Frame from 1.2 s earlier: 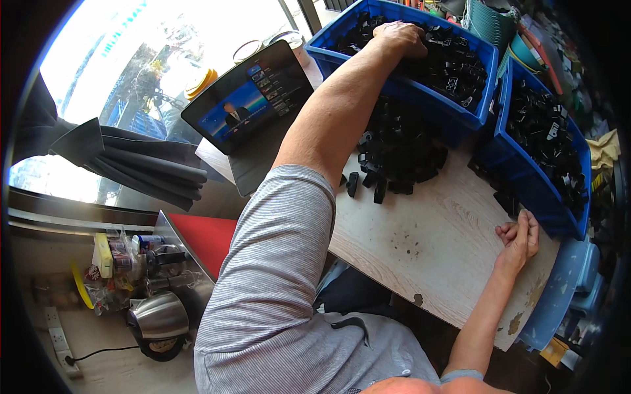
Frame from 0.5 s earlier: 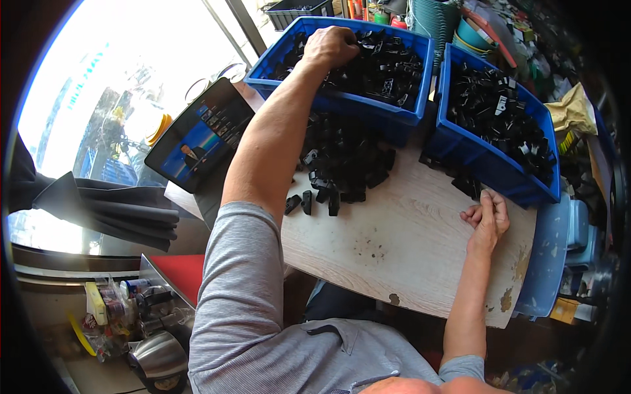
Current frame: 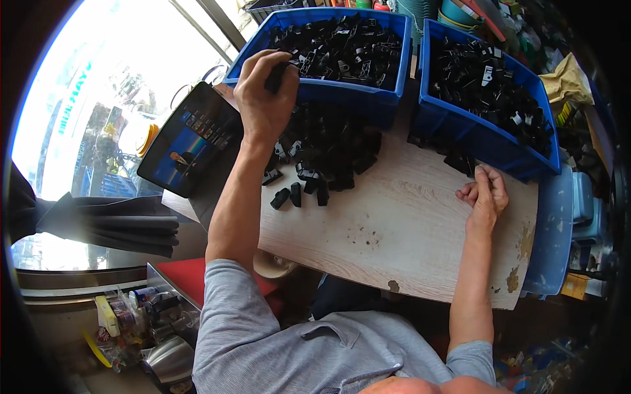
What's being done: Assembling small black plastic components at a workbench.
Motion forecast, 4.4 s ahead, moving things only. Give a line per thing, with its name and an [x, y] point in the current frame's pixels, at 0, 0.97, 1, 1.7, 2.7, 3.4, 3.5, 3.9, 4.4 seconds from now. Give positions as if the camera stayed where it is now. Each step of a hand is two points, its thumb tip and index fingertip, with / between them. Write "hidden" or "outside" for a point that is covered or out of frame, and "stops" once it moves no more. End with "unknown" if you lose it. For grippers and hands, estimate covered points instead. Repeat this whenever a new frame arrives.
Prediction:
handful of black plastic parts: hidden hidden hidden [335, 50] [283, 92] [276, 160] [293, 193] [312, 194] [339, 198]
left hand: [294, 68]/[289, 55] [340, 70]/[329, 35] [339, 69]/[329, 34] [337, 62]/[340, 43] [304, 85]/[297, 68] [295, 141]/[291, 135] [306, 176]/[304, 169] [324, 204]/[325, 194] [336, 217]/[346, 202]

